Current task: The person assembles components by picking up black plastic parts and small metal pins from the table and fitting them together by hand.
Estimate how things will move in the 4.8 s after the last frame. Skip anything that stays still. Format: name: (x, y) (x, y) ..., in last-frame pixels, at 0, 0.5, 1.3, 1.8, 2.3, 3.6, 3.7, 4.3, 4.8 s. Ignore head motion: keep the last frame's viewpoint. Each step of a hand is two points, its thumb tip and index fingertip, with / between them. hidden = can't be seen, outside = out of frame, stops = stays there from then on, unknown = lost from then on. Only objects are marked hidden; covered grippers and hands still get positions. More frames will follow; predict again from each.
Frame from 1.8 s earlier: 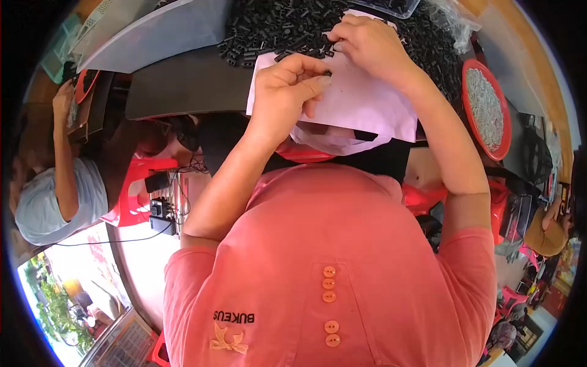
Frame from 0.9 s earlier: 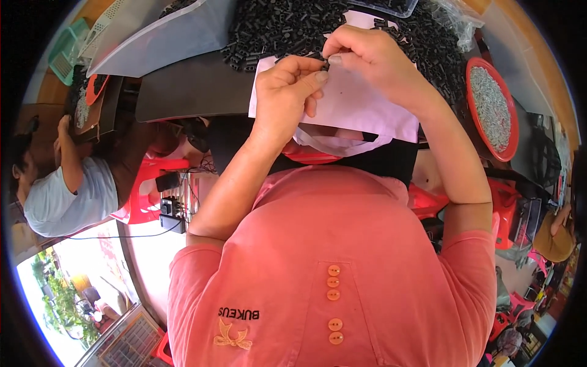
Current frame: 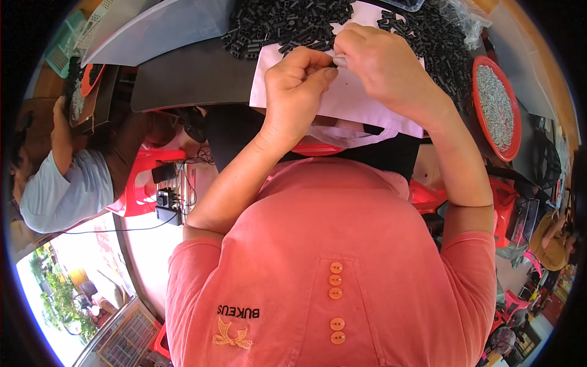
left hand: (333, 69)/(330, 65) (334, 70)/(331, 65) (334, 67)/(332, 62) (334, 69)/(332, 63) (332, 68)/(332, 65) (330, 66)/(333, 67) (330, 67)/(333, 68) (331, 67)/(332, 72) outside
right hand: (349, 62)/(349, 55) (347, 63)/(348, 55) (341, 57)/(334, 53) (349, 63)/(348, 53) (346, 63)/(335, 52) (336, 73)/(338, 51) (335, 74)/(338, 53) (332, 79)/(342, 66) (384, 62)/(386, 54)

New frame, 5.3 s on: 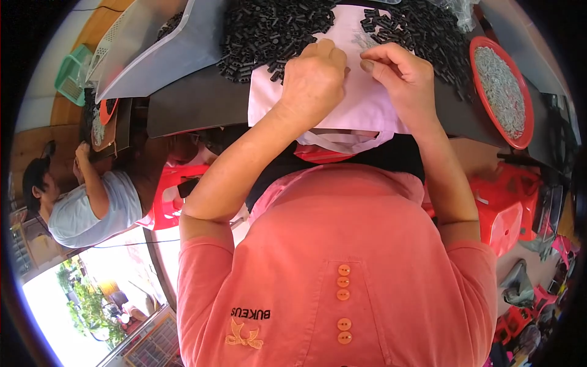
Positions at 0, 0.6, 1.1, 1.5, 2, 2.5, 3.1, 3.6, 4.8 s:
small black plastic part: hidden (319, 58) (320, 60) (331, 49) (341, 61) (337, 65) (345, 69) (347, 71) (330, 59)
small metal pin: (360, 58) (349, 35) (349, 36) (345, 39) (341, 56) (335, 67) hidden hidden hidden
left hand: (345, 72)/(338, 68) (314, 44)/(315, 42) (313, 63)/(318, 53) (329, 54)/(329, 52) (339, 62)/(339, 61) (329, 62)/(331, 59) (345, 74)/(345, 70) (346, 77)/(346, 72) (327, 64)/(330, 58)
right hand: (366, 65)/(366, 57) (360, 39)/(356, 30) (357, 37)/(351, 34) (355, 42)/(347, 37) (346, 56)/(339, 51) (348, 68)/(333, 57) (325, 27)/(326, 22) (327, 24)/(322, 22) (360, 73)/(358, 71)

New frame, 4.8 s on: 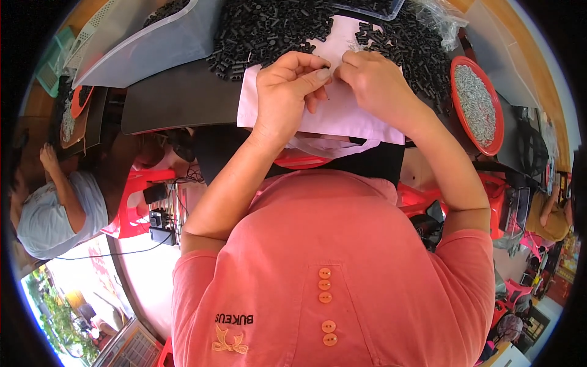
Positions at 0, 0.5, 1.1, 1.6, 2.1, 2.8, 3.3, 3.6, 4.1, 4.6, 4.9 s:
small black plastic cap piece: hidden (340, 62) (322, 58) (327, 60) (330, 68) (332, 63) (331, 63) (330, 66) hidden hidden hidden
left hand: (323, 71)/(326, 66) (326, 70)/(325, 66) (325, 72)/(322, 68) (328, 73)/(327, 69) (329, 77)/(328, 74) (328, 76)/(328, 71) (327, 76)/(328, 71) (326, 78)/(326, 73) (325, 76)/(324, 71) (325, 71)/(327, 69) (327, 76)/(327, 80)
right hand: (351, 83)/(349, 81) (344, 64)/(339, 58) (329, 61)/(324, 55) (339, 66)/(332, 57) (342, 74)/(336, 66) (344, 68)/(338, 59) (338, 67)/(334, 61) (343, 72)/(336, 62) (341, 78)/(331, 64) (330, 81)/(332, 59) (327, 86)/(330, 68)

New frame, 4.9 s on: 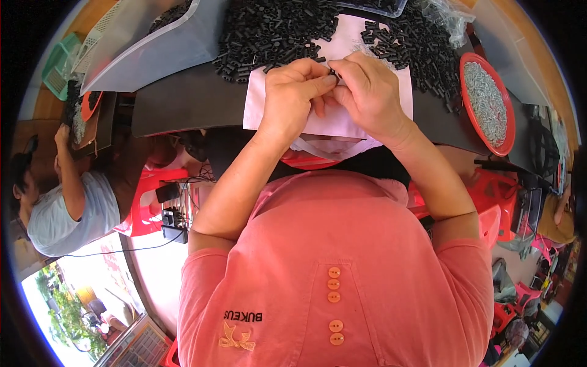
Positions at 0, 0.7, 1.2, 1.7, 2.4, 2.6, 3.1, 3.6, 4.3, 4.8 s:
small black plastic part: (333, 73) (335, 81) (338, 68) (338, 69) (337, 83) (299, 50) outside hidden hidden hidden
left hand: (332, 77)/(333, 80) (332, 81)/(332, 86) (329, 68)/(336, 71) (334, 70)/(337, 72) (332, 78)/(333, 83) (330, 76)/(332, 82) outside (349, 53)/(351, 45) (344, 47)/(341, 43) (353, 47)/(350, 44)
right hand: (333, 87)/(335, 68) (333, 92)/(336, 77) (341, 79)/(342, 59) (339, 76)/(341, 61) (333, 86)/(346, 83) (329, 86)/(339, 79) (389, 53)/(399, 44) (397, 50)/(404, 43) (387, 48)/(392, 42) (368, 48)/(366, 53)

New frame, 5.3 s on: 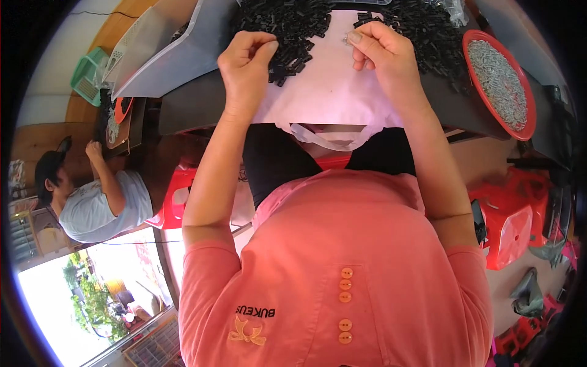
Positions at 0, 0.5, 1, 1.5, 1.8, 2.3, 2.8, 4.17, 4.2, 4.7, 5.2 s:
small black plastic part: hidden hidden (321, 52) (329, 58) (329, 60) (331, 62) (332, 61) (323, 80) (322, 77) (326, 73) (327, 71)
small metal pin: (347, 38) (348, 37) (342, 41) (336, 51) (329, 54) (330, 56) (330, 52) hidden hidden hidden hidden
left hand: (277, 44)/(277, 38) (306, 59)/(312, 50) (321, 56)/(324, 49) (329, 64)/(329, 57) (330, 64)/(329, 60) (333, 69)/(327, 58) (327, 58)/(327, 56) (326, 91)/(324, 83) (326, 89)/(321, 82) (330, 80)/(324, 74) (330, 78)/(326, 72)
right hand: (352, 37)/(352, 45) (347, 43)/(349, 50) (343, 46)/(345, 53) (342, 51)/(344, 55) (338, 53)/(340, 52) (339, 53)/(339, 53) (335, 53)/(336, 60) (337, 54)/(342, 60) (336, 56)/(341, 63) (329, 70)/(337, 72) (330, 63)/(341, 70)

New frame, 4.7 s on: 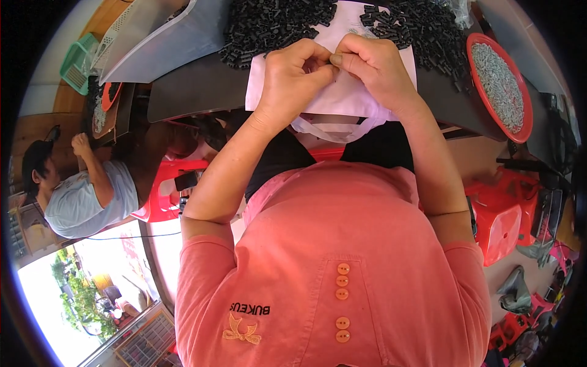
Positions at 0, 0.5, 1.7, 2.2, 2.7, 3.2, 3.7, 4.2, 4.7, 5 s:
small black plastic part: (329, 61) (330, 60) (325, 53) (326, 61) (330, 59) (331, 61) (323, 52) stops
small black plastic cap piece: hidden hidden hidden hidden hidden hidden (331, 35) (326, 41) (328, 50) (327, 54)
left hand: (333, 69)/(328, 63) (333, 67)/(329, 61) (326, 61)/(330, 50) (331, 68)/(332, 58) (332, 67)/(336, 58) (332, 67)/(336, 58) (328, 61)/(325, 48) (324, 59)/(321, 49) stops
right hand: (334, 59)/(341, 61) (334, 52)/(345, 60) (288, 314)/(304, 285) (333, 68)/(318, 44) (328, 23)/(325, 16) (332, 24)/(329, 20) (338, 39)/(336, 35) (336, 44)/(330, 39) (338, 51)/(330, 45) (337, 52)/(328, 47)

